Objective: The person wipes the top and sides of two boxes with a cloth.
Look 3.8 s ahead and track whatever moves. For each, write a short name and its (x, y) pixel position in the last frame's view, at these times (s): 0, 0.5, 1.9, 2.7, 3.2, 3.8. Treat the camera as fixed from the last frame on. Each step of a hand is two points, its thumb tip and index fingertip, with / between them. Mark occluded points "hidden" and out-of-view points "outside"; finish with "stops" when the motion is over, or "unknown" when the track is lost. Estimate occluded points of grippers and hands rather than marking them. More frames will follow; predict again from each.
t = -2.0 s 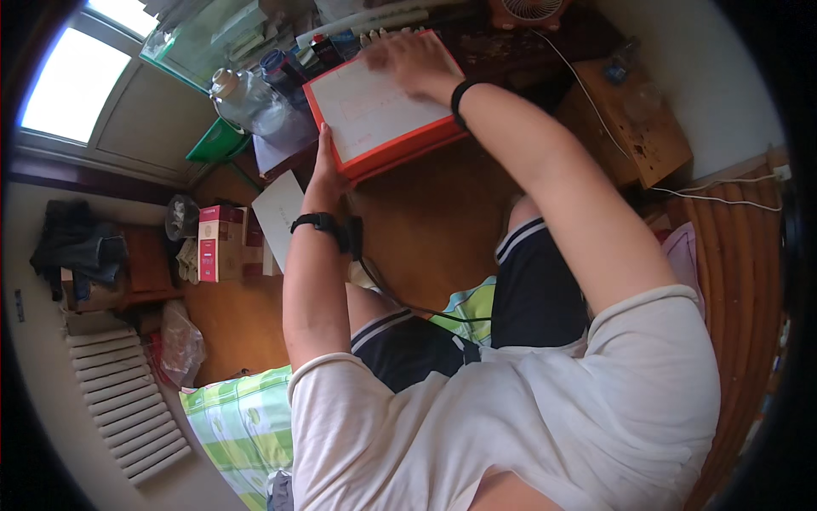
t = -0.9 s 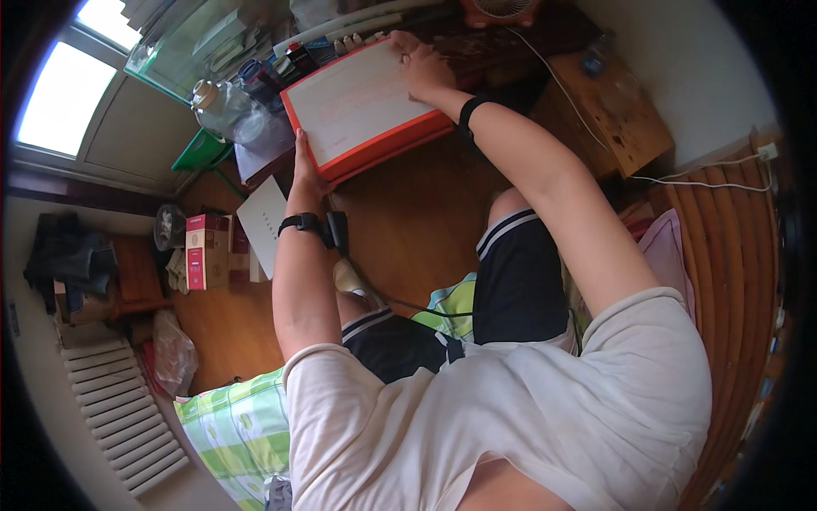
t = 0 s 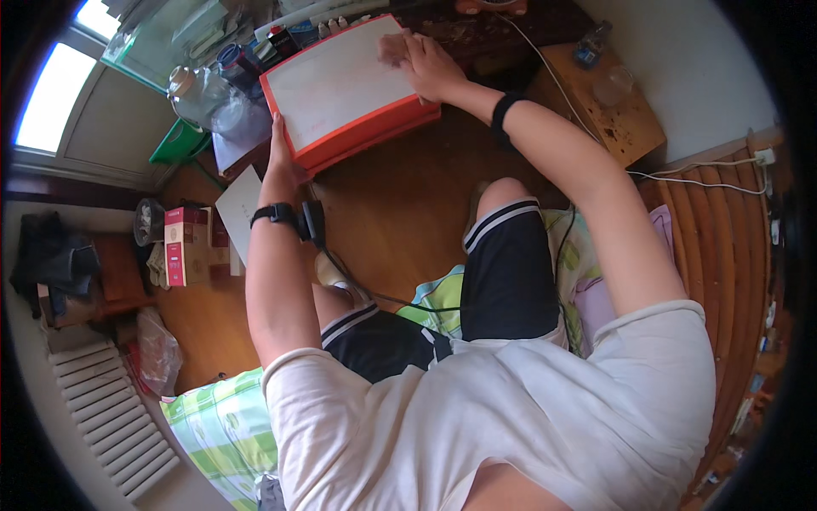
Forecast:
orange and white shoebox: (349, 92) (351, 82) (344, 84) (346, 89) (371, 85) (335, 120)
pink cloth: (394, 50) (308, 155) (284, 123) (303, 119) (382, 65) (382, 115)
left hand: (276, 107)/(303, 119) (276, 105)/(309, 103) (264, 122)/(281, 112) (277, 120)/(293, 119) (333, 120)/(337, 126) (330, 168)/(265, 122)
right hand: (405, 53)/(413, 33) (305, 157)/(286, 140) (285, 125)/(269, 100) (306, 118)/(294, 94) (369, 56)/(386, 27) (373, 32)/(351, 79)

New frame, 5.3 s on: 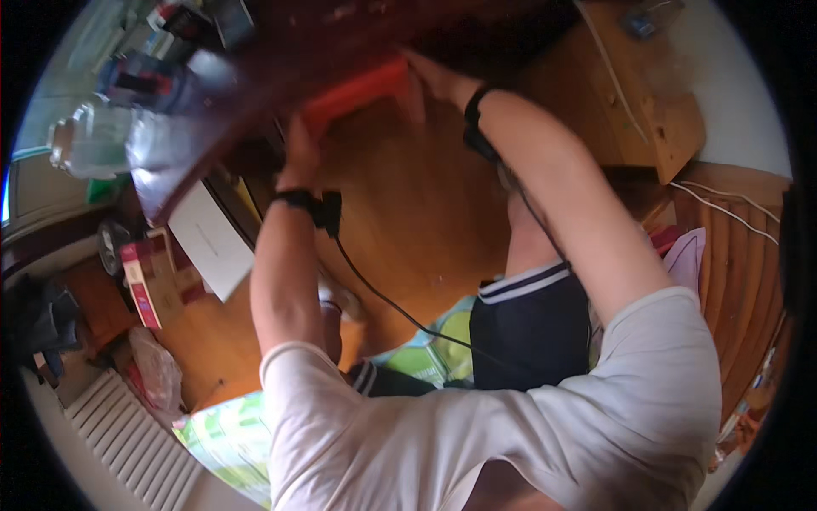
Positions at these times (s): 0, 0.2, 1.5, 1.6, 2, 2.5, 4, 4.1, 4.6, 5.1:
cream box with black lettering: (211, 239) (211, 239) (211, 239) (211, 239) (211, 239) (213, 232) (126, 278) (159, 222) (260, 117) (244, 136)
pink cloth: (412, 100) (354, 95) hidden hidden (284, 159) (249, 226) (211, 214) (283, 154) (377, 96) (324, 106)
left hand: (297, 98)/(302, 87) (259, 104)/(269, 97) (308, 49)/(288, 46) (299, 80)/(284, 77) (265, 157)/(270, 159) (206, 251)/(209, 263) (135, 314)/(147, 272) (160, 268)/(174, 229) (225, 199)/(246, 172) (223, 196)/(242, 168)
right hand: (391, 43)/(384, 50) (367, 37)/(355, 53) (349, 30)/(344, 36) (329, 61)/(326, 66) (273, 150)/(276, 147) (231, 217)/(236, 200) (185, 237)/(197, 184) (254, 165)/(264, 125) (361, 80)/(348, 67) (283, 191)/(249, 138)

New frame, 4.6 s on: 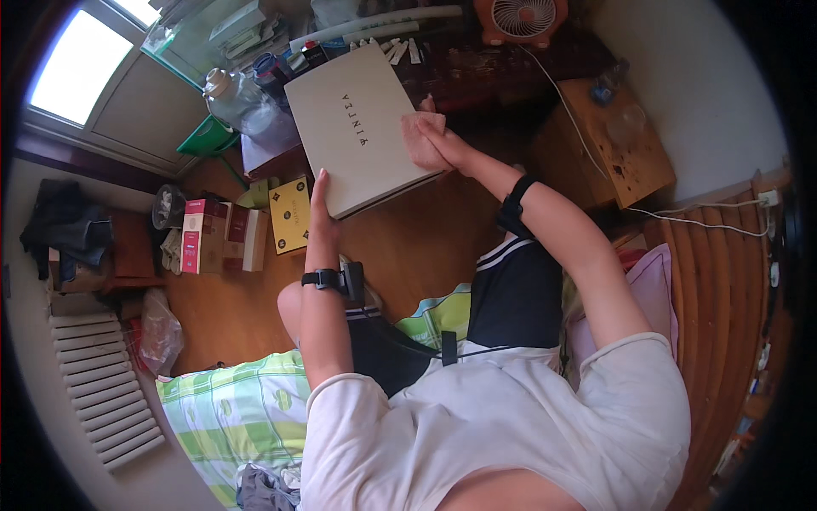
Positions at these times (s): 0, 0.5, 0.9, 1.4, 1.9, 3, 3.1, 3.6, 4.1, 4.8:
pink cloth: (424, 138) (396, 131) (379, 120) (381, 88) (359, 75) (334, 107) (336, 103) (347, 105) (370, 94) (350, 90)
left hand: (322, 170)/(335, 164) (322, 168)/(335, 160) (321, 167)/(336, 162) (324, 161)/(341, 156) (332, 165)/(331, 159) (333, 163)/(336, 153) (330, 164)/(334, 155) (330, 156)/(336, 148) stops
right hand: (417, 124)/(410, 119) (361, 173)/(351, 138) (372, 146)/(371, 109) (342, 138)/(330, 103) (320, 118)/(311, 79) (301, 155)/(287, 118) (307, 142)/(295, 107) (319, 141)/(307, 102) (339, 117)/(337, 78) (320, 135)/(306, 102)

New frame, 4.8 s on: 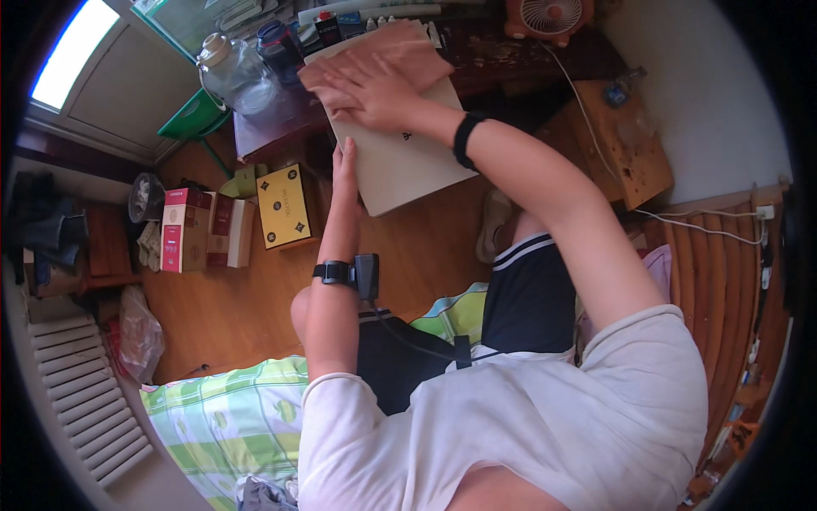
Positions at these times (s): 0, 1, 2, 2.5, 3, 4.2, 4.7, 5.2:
pink cloth: (377, 66) (414, 46) (385, 58) (372, 72) (362, 70) (418, 53) (424, 55) (398, 94)
right hand: (336, 114)/(324, 74) (367, 69)/(360, 36) (349, 94)/(334, 56) (337, 117)/(325, 75) (333, 106)/(324, 66) (407, 70)/(425, 34) (381, 91)/(376, 47) (380, 141)/(358, 99)

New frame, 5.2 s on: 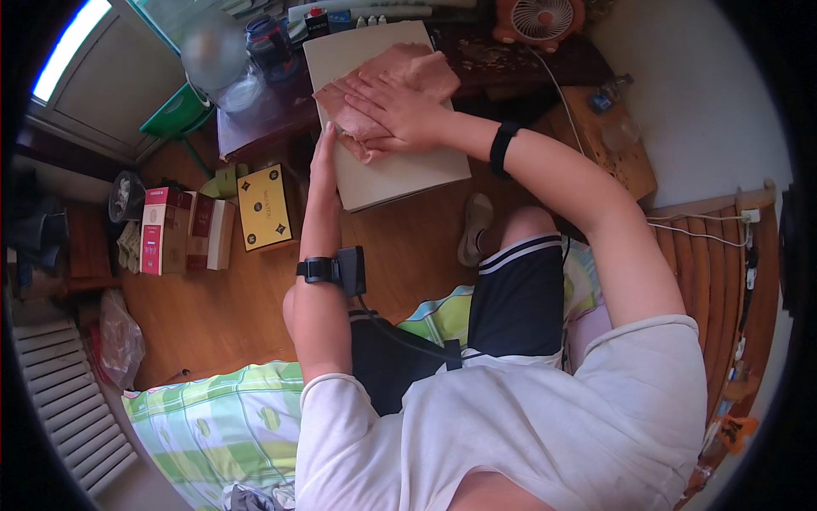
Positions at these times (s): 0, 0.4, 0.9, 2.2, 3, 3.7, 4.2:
cream box with black lettering: (387, 115) (388, 113) (393, 113) (376, 115) (376, 107) stops
pink cloth: (387, 92) (400, 69) (404, 42) (386, 46) (397, 32) (406, 58) (401, 34)
left hand: (329, 123)/(344, 121) (329, 121)/(344, 121) (331, 121)/(345, 122) (317, 126)/(335, 129) (315, 107)/(332, 115) stops
right hand: (366, 140)/(345, 96) (379, 97)/(374, 53) (356, 74)/(341, 43) (339, 66)/(344, 28) (394, 44)/(383, 31) (401, 64)/(397, 57) (391, 37)/(387, 35)

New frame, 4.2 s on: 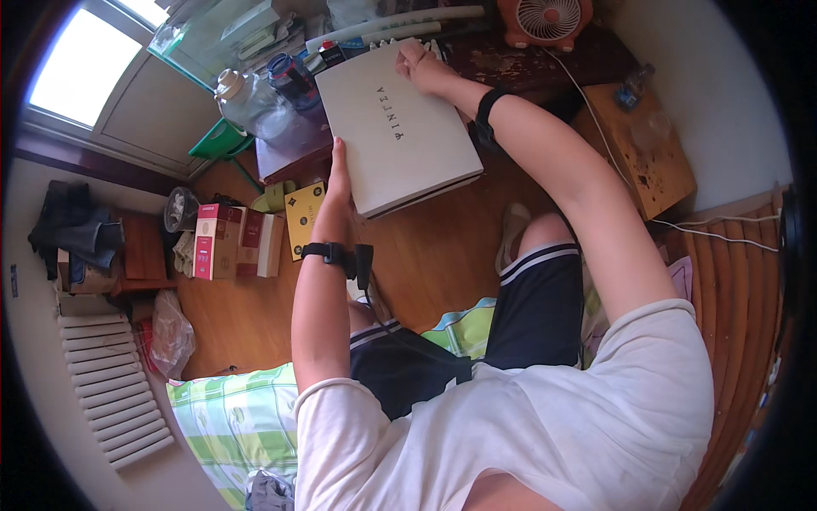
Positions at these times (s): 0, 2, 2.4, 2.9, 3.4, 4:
pink cloth: (410, 55) (385, 135) (377, 94) (382, 94) (402, 124) (366, 79)
right hand: (401, 59)/(397, 57) (345, 186)/(334, 128) (334, 123)/(330, 88) (333, 123)/(336, 85) (367, 168)/(354, 125) (320, 115)/(314, 88)

